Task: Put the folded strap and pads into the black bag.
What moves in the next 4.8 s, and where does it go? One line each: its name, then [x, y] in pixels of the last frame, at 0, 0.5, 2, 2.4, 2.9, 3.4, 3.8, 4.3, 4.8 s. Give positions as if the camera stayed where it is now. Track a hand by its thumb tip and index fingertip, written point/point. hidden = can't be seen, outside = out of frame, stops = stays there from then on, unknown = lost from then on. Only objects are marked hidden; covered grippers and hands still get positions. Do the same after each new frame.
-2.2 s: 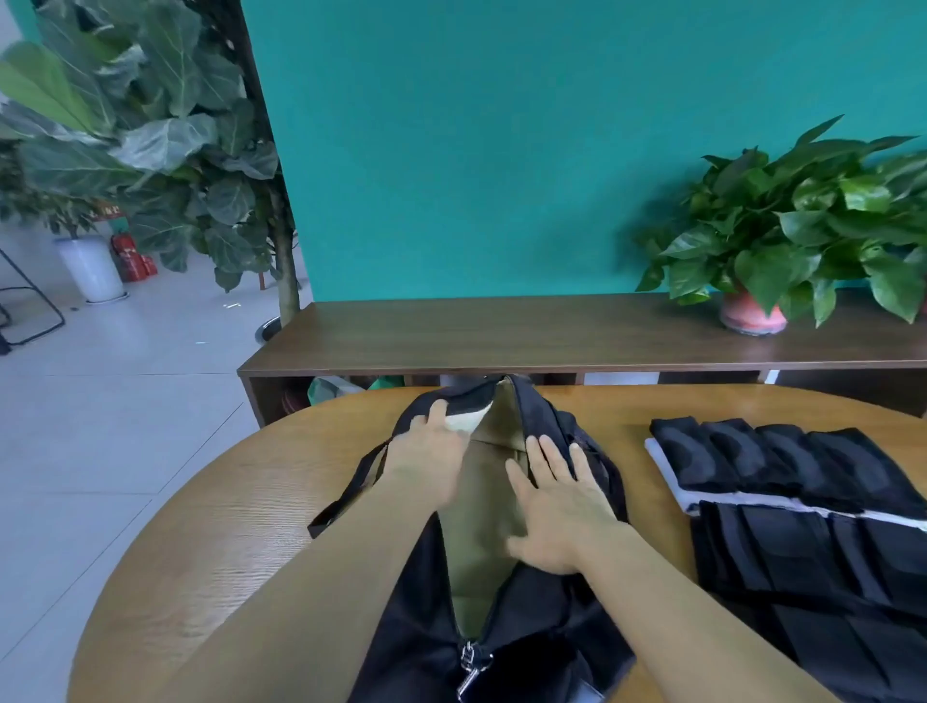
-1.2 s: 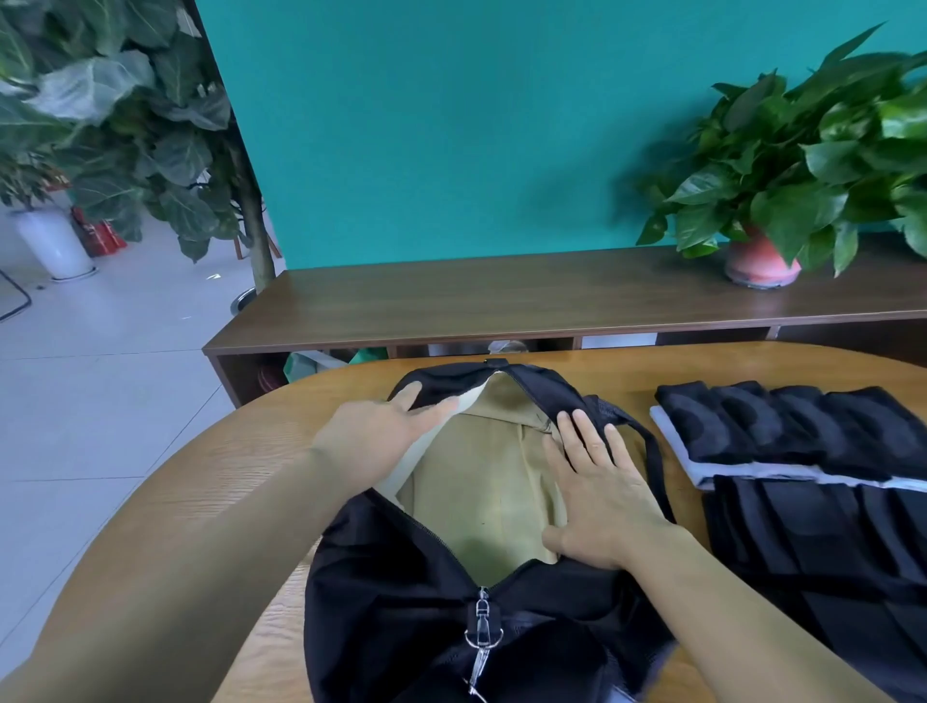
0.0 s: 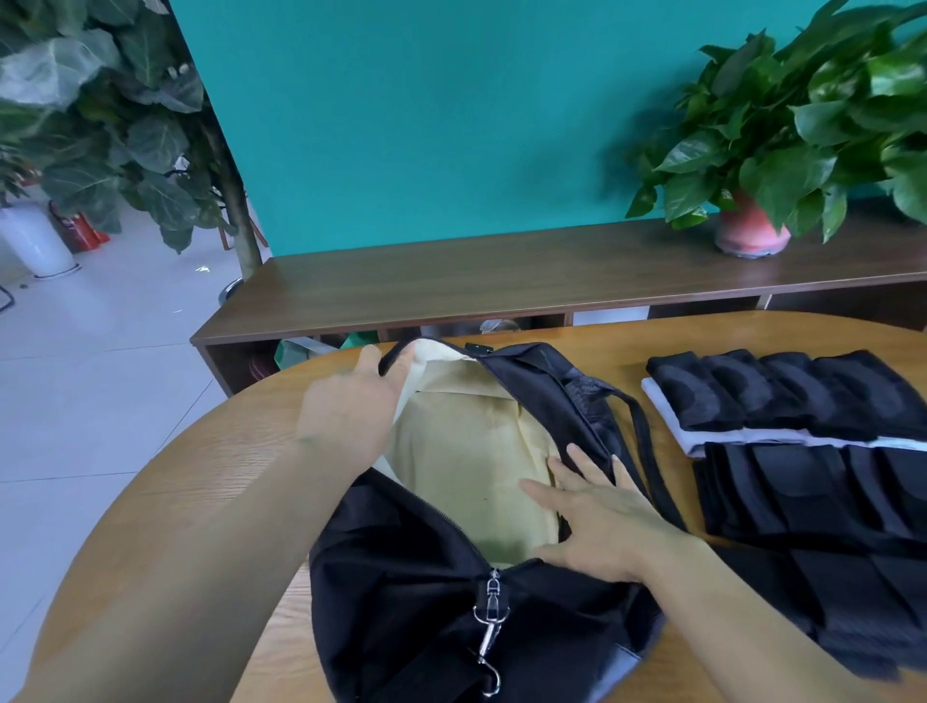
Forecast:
black bag with beige lining: [478, 529] [486, 524] hidden hidden hidden [495, 543] [482, 516] [479, 508] [473, 504]
folded black strap: [756, 583] hidden hidden [748, 593] [595, 515] [470, 452] [435, 431] [432, 416] [422, 405]
left hand: [361, 402]/[406, 326] [370, 419]/[427, 336] unknown
right hand: [528, 546]/[516, 471] [520, 455]/[550, 377] [701, 605]/[682, 532] [751, 653]/[758, 574] unknown

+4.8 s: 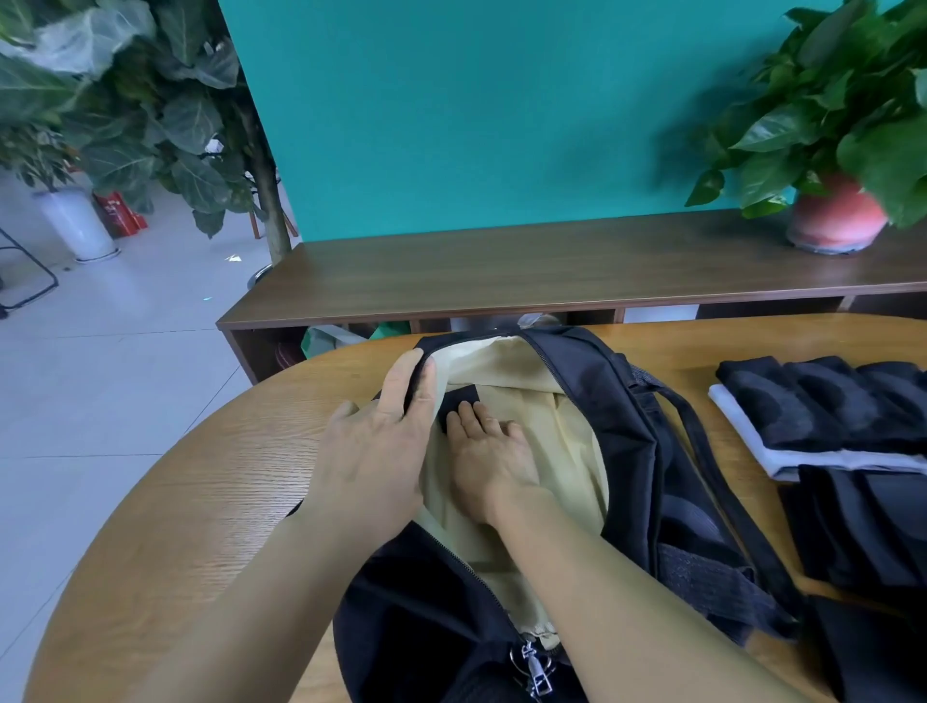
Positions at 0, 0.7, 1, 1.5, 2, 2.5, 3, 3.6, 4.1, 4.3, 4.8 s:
black bag with beige lining: [521, 522] [474, 500] [519, 539] [538, 553] [588, 587] [626, 589] [589, 529] [576, 517] [557, 522] [557, 513] [588, 549]
folded black strap: [459, 404] [514, 431] stops
folded black strap: [866, 649] [866, 649] [840, 640] [795, 624] [675, 512] [573, 417] [538, 407] [536, 403] [540, 416] stops
left hand: [396, 450]/[423, 341] [396, 446]/[426, 345] [421, 492]/[456, 389] [433, 502]/[467, 397] [494, 504]/[542, 386] [501, 473]/[528, 350] [464, 503]/[491, 395] [466, 507]/[490, 405] [447, 500]/[473, 396] [473, 479]/[514, 376] [501, 526]/[550, 414]
right hand: [467, 444]/[453, 400] [631, 512]/[603, 446] outside/[866, 589] outside outside [604, 523]/[592, 479] [550, 423]/[545, 383] [539, 433]/[533, 389] [564, 451]/[554, 380] [743, 573]/[704, 481] outside

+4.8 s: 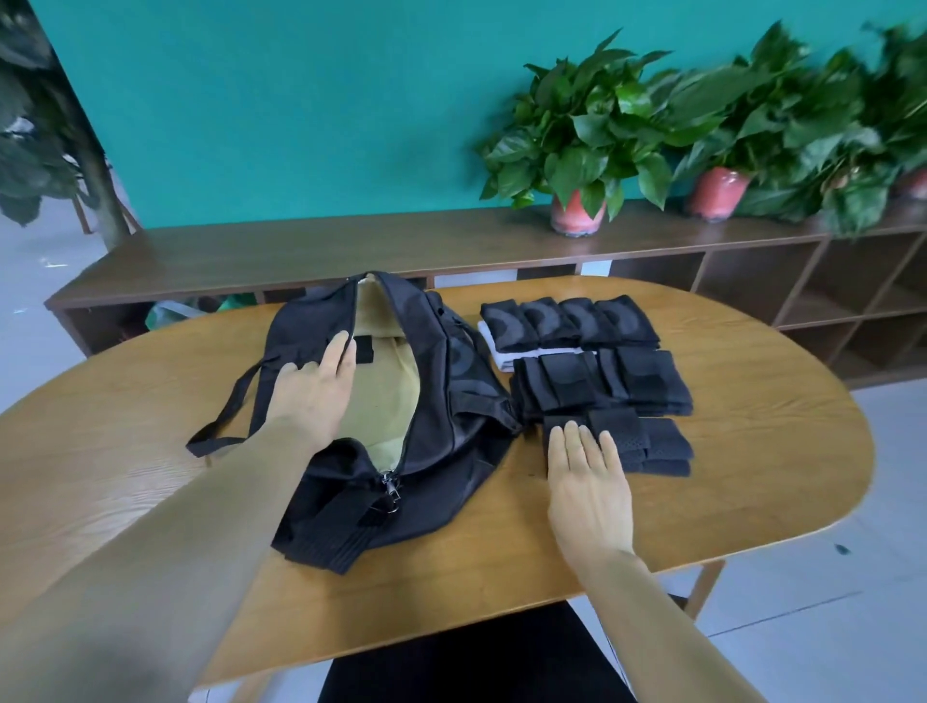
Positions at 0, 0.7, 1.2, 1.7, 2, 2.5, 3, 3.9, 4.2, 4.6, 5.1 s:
black bag with beige lining: [380, 417] [403, 438] [377, 414] [372, 401] [371, 403] [376, 409] [372, 421] [402, 433] [371, 441] [348, 430] [345, 424]
folded black strap: [568, 431] [559, 409] [391, 341] [394, 342] [389, 343] [383, 349] stops
folded black strap: hidden hidden [553, 426] [553, 426] [553, 426] [553, 426] [553, 435] [568, 438] [391, 385] [315, 372] [305, 372]
left hand: [319, 411]/[347, 330] [328, 404]/[350, 317] [279, 402]/[310, 322] [287, 401]/[309, 328] [309, 390]/[318, 307] [310, 393]/[316, 308] [287, 408]/[303, 328] [317, 408]/[310, 323] [287, 414]/[290, 321] [261, 430]/[270, 336] [258, 429]/[256, 334]
right hand: [572, 479]/[572, 442] [566, 431]/[553, 398] [382, 391]/[380, 367] [385, 370]/[390, 378] [387, 359]/[381, 327] [378, 371]/[363, 321] [541, 463]/[548, 432] [568, 458]/[560, 419] [404, 414]/[396, 374] [322, 420]/[319, 397] [299, 397]/[296, 362]

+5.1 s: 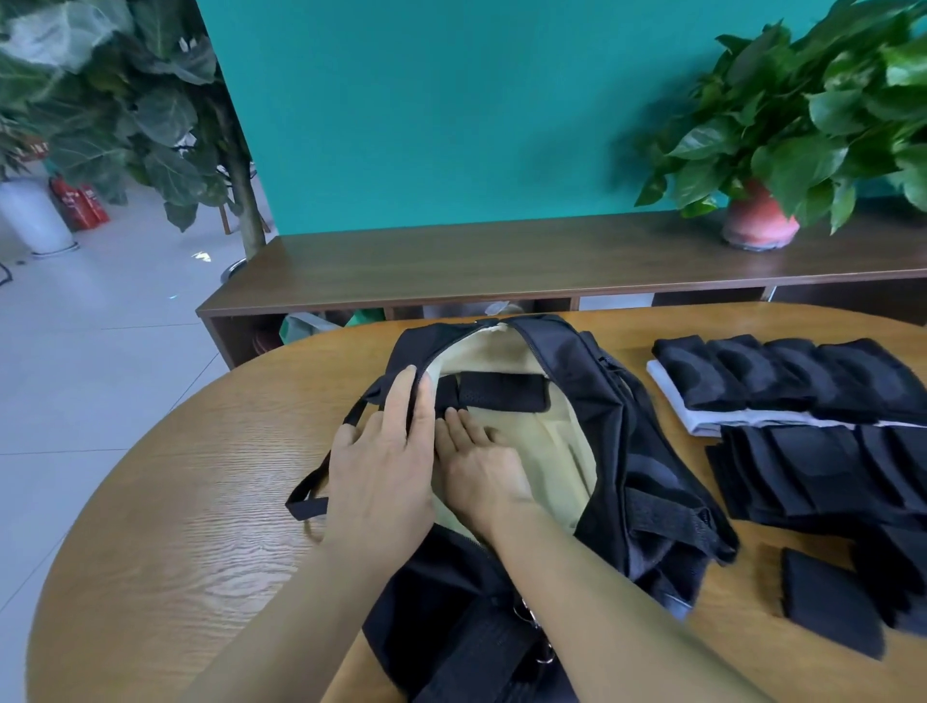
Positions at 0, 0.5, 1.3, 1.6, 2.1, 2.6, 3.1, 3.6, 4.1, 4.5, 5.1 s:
black bag with beige lining: [510, 507] [514, 509] [508, 498] [516, 503] [522, 499] [527, 498] [533, 516] [531, 537] [520, 522] [507, 509] [517, 515]
folded black strap: [831, 602] [831, 602] [831, 602] [831, 602] [881, 626] [817, 623] [815, 622] [780, 558] [506, 432] [487, 429] [488, 429]
left hand: [405, 498]/[411, 384] [407, 505]/[416, 397] [424, 490]/[443, 386] [431, 501]/[450, 395] [439, 497]/[456, 396] [439, 495]/[456, 393] [446, 471]/[449, 387] [431, 464]/[442, 386] [423, 454]/[433, 374] [426, 461]/[444, 373] [410, 483]/[437, 381]
right hand: [443, 452]/[438, 407] [454, 465]/[445, 419] [661, 555]/[633, 466] [819, 681]/[766, 593] [800, 626]/[804, 544] [798, 655]/[805, 587] [842, 700]/[825, 653] [804, 602]/[763, 538] [522, 453]/[502, 398] [510, 449]/[489, 395] [505, 453]/[485, 402]

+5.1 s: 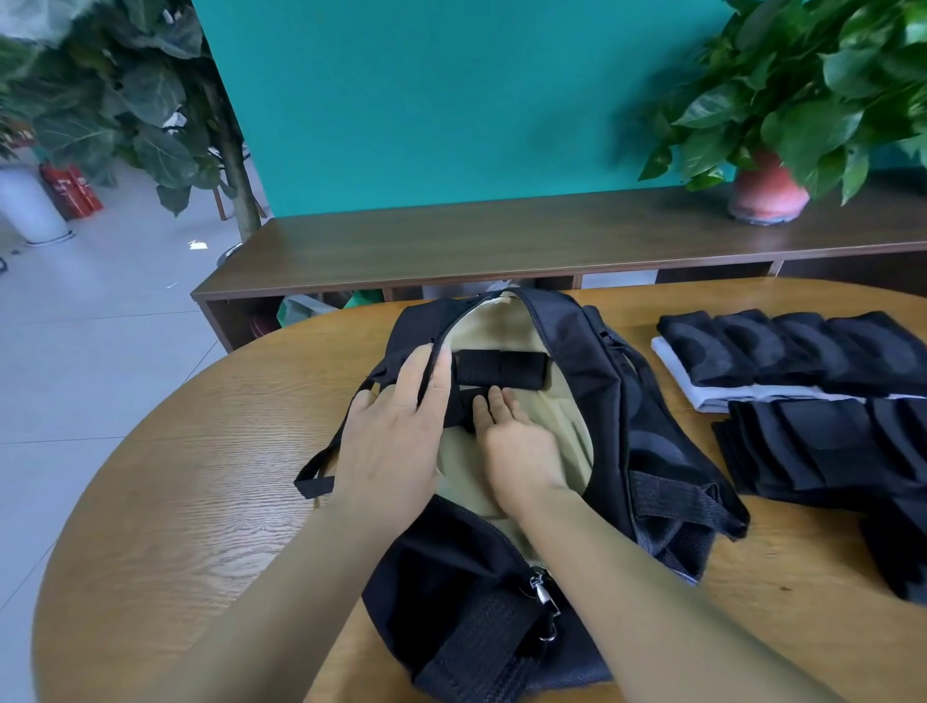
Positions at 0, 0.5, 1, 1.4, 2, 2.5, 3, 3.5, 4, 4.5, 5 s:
black bag with beige lining: [514, 490] [496, 470] [506, 482] [527, 475] [520, 477] [526, 480] [540, 514] [513, 506] [506, 503] [515, 498] [500, 480]
folded black strap: [901, 533] [901, 533] [872, 525] [851, 549] [771, 551] [780, 546] [822, 518] [586, 357] [527, 406] [529, 411] [530, 414]
folded black strap: outside outside [892, 571] [874, 597] [792, 600] [784, 572] stops
folded black strap: outside outside [891, 589] [871, 614] [788, 620] [780, 606] stops
pair of stacked black straps: hidden hidden outside outside [894, 598] [866, 574] stops
left hand: [405, 459]/[432, 357] [399, 461]/[430, 365] [423, 479]/[450, 383] [448, 483]/[475, 381] [434, 476]/[470, 381] [451, 485]/[472, 379] [442, 453]/[459, 351] [425, 441]/[442, 333] [403, 467]/[425, 364] [410, 479]/[439, 382] [408, 462]/[432, 359]
right hand: [501, 429]/[481, 378] [499, 423]/[486, 368] [881, 568]/[900, 507] [872, 606]/[888, 529] [781, 595]/[789, 525] [809, 634]/[818, 635] [869, 549]/[831, 504] [605, 386]/[602, 396] [557, 487]/[538, 450] [542, 429]/[529, 389] [620, 529]/[591, 470]

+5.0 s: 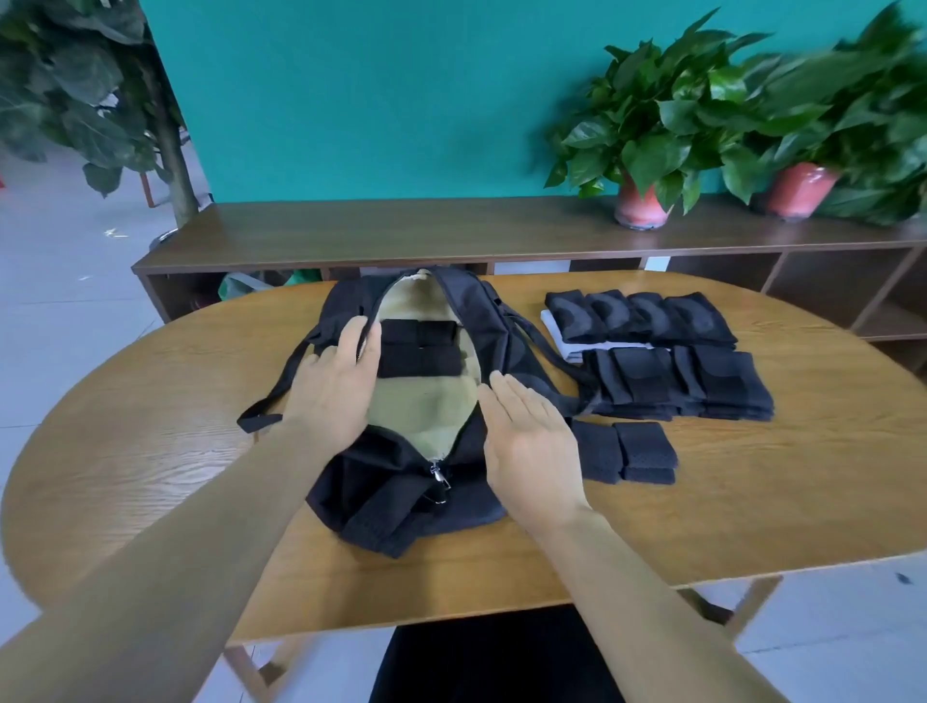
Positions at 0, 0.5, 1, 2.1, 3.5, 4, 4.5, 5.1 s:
black bag with beige lining: [423, 409] [439, 417] [446, 413] [448, 415] [425, 425] [411, 407] [427, 422] [443, 425]
folded black strap: [597, 448] [608, 451] [612, 452] [627, 412] [389, 407] [378, 399] stops
left hand: [350, 397]/[369, 314] [349, 403]/[375, 321] [360, 399]/[385, 316] [363, 400]/[385, 313] [338, 434]/[355, 343] [343, 391]/[361, 307] [353, 415]/[368, 329] [349, 404]/[373, 326]
right hand: [506, 433]/[488, 393] [616, 504]/[615, 457] [638, 489]/[608, 464] [662, 441]/[643, 424] [397, 464]/[382, 435] [474, 417]/[450, 405] [606, 484]/[600, 426] [622, 534]/[611, 505]

